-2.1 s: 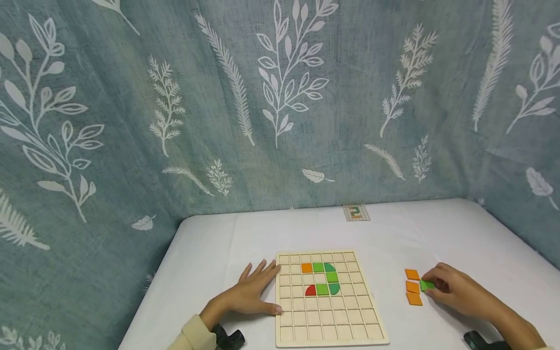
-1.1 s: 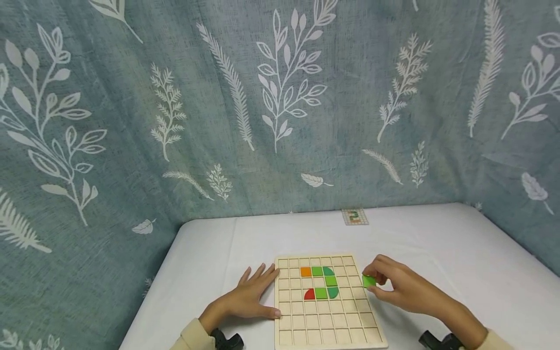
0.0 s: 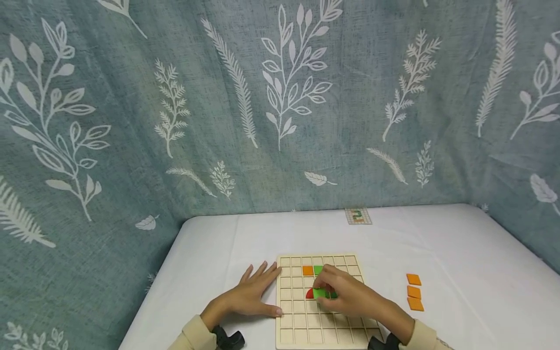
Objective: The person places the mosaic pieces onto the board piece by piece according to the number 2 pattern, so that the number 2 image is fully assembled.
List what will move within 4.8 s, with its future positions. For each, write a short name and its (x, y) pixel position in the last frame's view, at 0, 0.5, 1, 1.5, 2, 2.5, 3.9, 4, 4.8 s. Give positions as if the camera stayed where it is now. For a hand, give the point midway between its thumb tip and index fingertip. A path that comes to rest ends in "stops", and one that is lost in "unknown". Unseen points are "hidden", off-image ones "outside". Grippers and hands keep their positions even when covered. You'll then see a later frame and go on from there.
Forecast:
green square mosaic tile: (319, 294) (313, 304) stops
right hand: (320, 291) (315, 300) (313, 304) (314, 304) (315, 304) (317, 301) (415, 276) stops

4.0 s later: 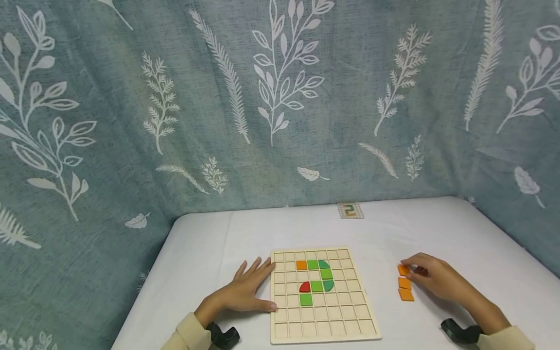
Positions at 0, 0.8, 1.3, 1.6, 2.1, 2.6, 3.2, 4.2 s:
orange square mosaic tile: (403, 270) (407, 270) (409, 268) (407, 267) (397, 264) (375, 268) (336, 283) (310, 301)
right hand: (404, 268) (405, 269) (408, 268) (405, 267) (396, 263) (376, 268) (339, 280) (313, 299)

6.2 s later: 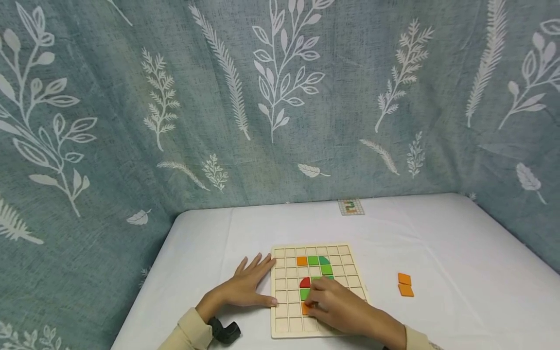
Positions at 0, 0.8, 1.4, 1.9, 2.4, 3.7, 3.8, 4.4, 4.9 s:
orange square mosaic tile: (404, 279) (404, 279) (404, 279) (403, 277) (403, 274) (368, 282) (366, 282) (340, 293) (327, 299)
right hand: (312, 306) (381, 265) (407, 276) (404, 277) (401, 275) (372, 281) (369, 282) (344, 290) (328, 298)

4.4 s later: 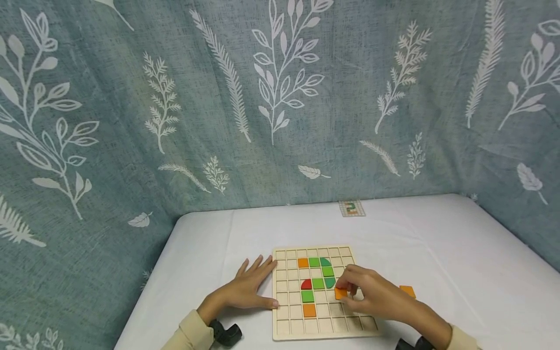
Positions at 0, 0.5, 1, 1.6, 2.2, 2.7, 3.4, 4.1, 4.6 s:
orange square mosaic tile: (341, 294) (328, 300) (324, 307) stops
right hand: (345, 291) (329, 299) (326, 305) (325, 306) (325, 309) (324, 307) (335, 295) (406, 277) (407, 285)

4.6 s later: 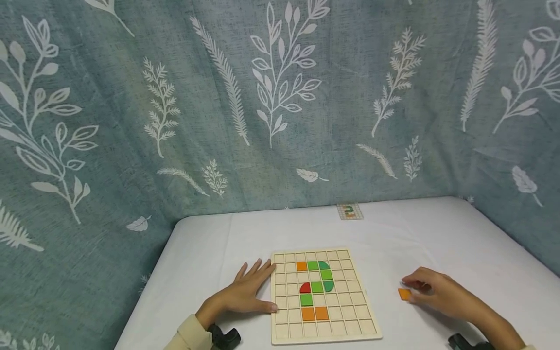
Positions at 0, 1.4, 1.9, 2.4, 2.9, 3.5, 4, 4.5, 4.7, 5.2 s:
orange square mosaic tile: (405, 294) (404, 289) (393, 290) (380, 289) (365, 289) (342, 295) (336, 304) (334, 310) stops
right hand: (404, 287) (402, 289) (392, 287) (381, 289) (366, 288) (344, 293) (336, 303) (336, 309) stops

